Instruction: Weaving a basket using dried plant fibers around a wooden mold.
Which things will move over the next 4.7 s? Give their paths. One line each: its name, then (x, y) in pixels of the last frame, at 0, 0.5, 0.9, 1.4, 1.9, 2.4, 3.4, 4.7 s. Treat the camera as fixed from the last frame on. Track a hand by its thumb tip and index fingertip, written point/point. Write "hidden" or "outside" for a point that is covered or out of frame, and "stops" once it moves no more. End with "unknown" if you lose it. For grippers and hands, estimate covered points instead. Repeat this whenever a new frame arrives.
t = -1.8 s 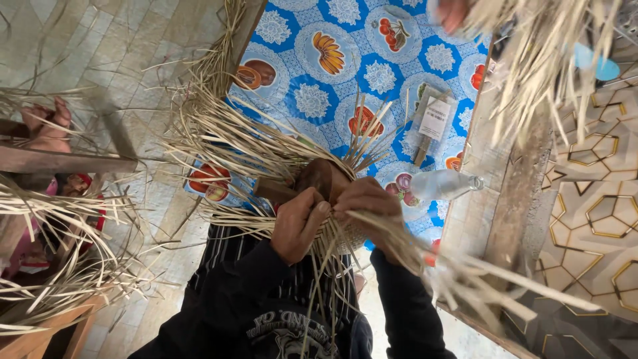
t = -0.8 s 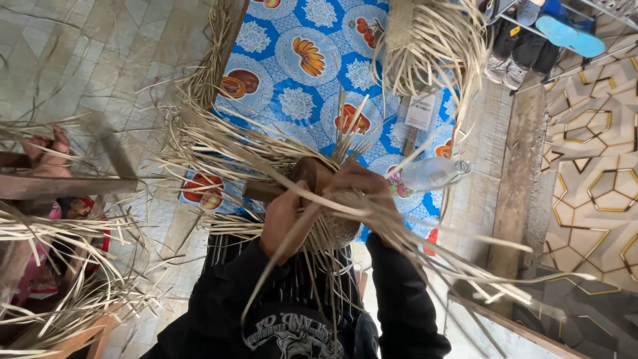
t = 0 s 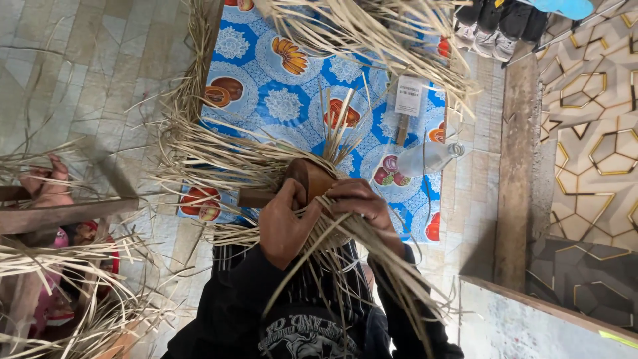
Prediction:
partly woven fiber basket on wooden mold: (319, 204) (324, 205) (327, 206) (336, 204) (335, 202) (331, 207) (330, 204) (314, 206)
left hand: (311, 200)/(304, 203) (318, 192)/(322, 190) (331, 191)/(329, 181) (329, 189)/(331, 183) (321, 190)/(327, 184) (324, 189)/(325, 186) (326, 180)/(323, 182) (320, 169)/(327, 161)
right hand: (343, 231)/(327, 209) (344, 219)/(333, 195) (343, 191)/(332, 180) (343, 203)/(338, 193) (344, 192)/(341, 182) (336, 182)/(336, 171) (355, 200)/(346, 191) (339, 231)/(333, 222)

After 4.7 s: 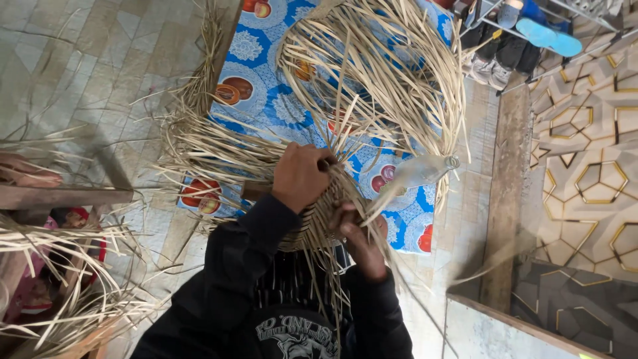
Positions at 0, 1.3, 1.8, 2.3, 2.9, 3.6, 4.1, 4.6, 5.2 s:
left hand: (326, 167)/(333, 161) (322, 212)/(313, 214) (302, 207)/(303, 216) (307, 198)/(310, 211) (306, 202)/(308, 220) (319, 195)/(303, 214) (318, 193)/(301, 212) (317, 202)/(293, 214) (306, 199)/(303, 213)
right hand: (343, 224)/(337, 216) (351, 232)/(360, 199) (316, 229)/(328, 200) (318, 229)/(331, 215) (352, 181)/(349, 177) (342, 180)/(345, 179) (338, 178)/(346, 182) (208, 308)/(188, 317) (317, 227)/(337, 180)

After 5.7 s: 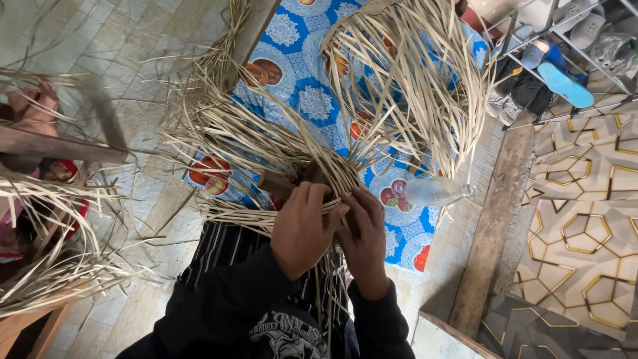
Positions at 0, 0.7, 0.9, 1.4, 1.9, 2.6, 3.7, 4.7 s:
partly woven fiber basket on wooden mold: (330, 197) (340, 196) (342, 196) (347, 180) (341, 194) (345, 195) (350, 193) (341, 215)
left hand: (347, 207)/(328, 195) (337, 200)/(326, 207) (336, 201)/(327, 206) (335, 195)/(324, 204) (336, 191)/(324, 203) (339, 187)/(329, 199) (335, 196)/(317, 209) (334, 189)/(327, 216)
right hand: (333, 221)/(345, 196) (353, 225)/(372, 198) (352, 233)/(377, 202) (492, 141)/(439, 157) (363, 193)/(368, 186) (333, 176)/(346, 164) (369, 188)/(379, 171) (368, 192)/(391, 184)

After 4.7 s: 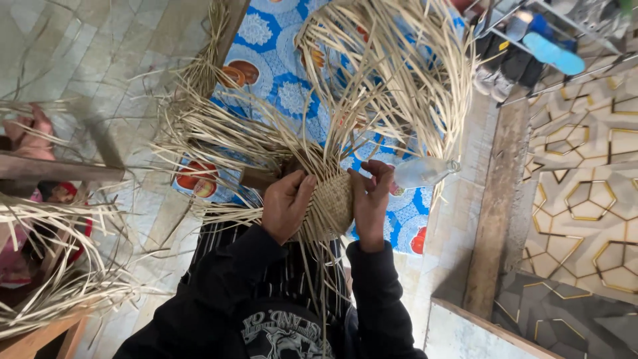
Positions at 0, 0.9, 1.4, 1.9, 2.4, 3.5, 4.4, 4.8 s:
partly woven fiber basket on wooden mold: (321, 197) (322, 204) (318, 206) (317, 203) (305, 200) (321, 190) (324, 182) (318, 178)
left hand: (308, 171)/(305, 199) (304, 186)/(301, 205) (300, 184)/(297, 209) (303, 185)/(292, 207) (293, 183)/(299, 206) (299, 184)/(308, 183) (300, 186)/(309, 183) (300, 184)/(308, 177)
right hand: (348, 173)/(370, 164) (293, 272)/(355, 217) (305, 266)/(324, 249) (353, 258)/(363, 255) (277, 169)/(303, 141) (309, 226)/(345, 179) (330, 213)/(345, 182) (315, 204)/(340, 153)

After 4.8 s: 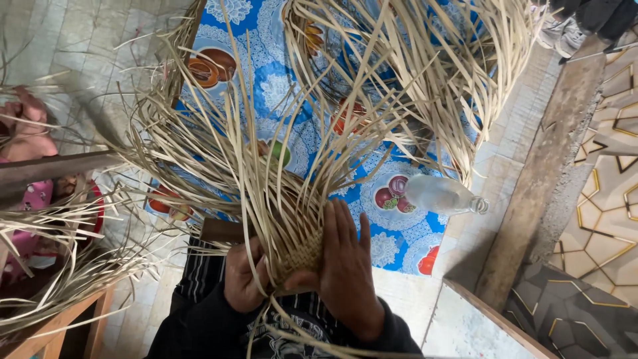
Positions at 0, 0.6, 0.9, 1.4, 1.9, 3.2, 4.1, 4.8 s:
partly woven fiber basket on wooden mold: (294, 241) (303, 247) (304, 239) (297, 251) (296, 237) (272, 280) (285, 273) (281, 277)
left hand: (269, 256)/(284, 235) (262, 250)/(267, 273) (271, 218)/(289, 204) (274, 225)/(284, 241) (273, 226)/(283, 221) (246, 288)/(262, 270) (247, 278)/(257, 283) (245, 283)/(268, 280)
right hand: (286, 281)/(327, 204) (343, 259)/(340, 238) (326, 261)/(340, 227) (323, 260)/(330, 227) (295, 282)/(354, 231) (279, 293)/(297, 275) (308, 269)/(331, 247) (303, 271)/(334, 247)

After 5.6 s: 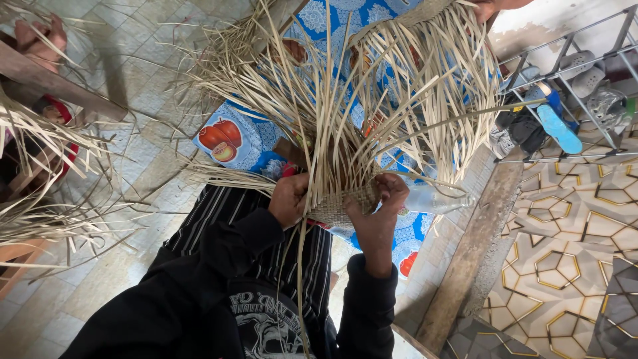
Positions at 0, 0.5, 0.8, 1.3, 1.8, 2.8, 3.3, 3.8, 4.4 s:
left hand: (319, 184)/(330, 187) (320, 182)/(331, 184) (319, 182)/(331, 183) (319, 178)/(333, 183) (320, 180)/(333, 184) (322, 187)/(311, 202) (321, 181)/(304, 195) (322, 184)/(298, 197) (328, 181)/(312, 201)
right hand: (347, 196)/(386, 177) (340, 199)/(384, 179) (339, 197)/(384, 177) (336, 200)/(381, 177) (328, 202)/(373, 178) (355, 198)/(391, 186) (366, 176)/(379, 174) (385, 177)/(383, 168) (392, 196)/(388, 172)

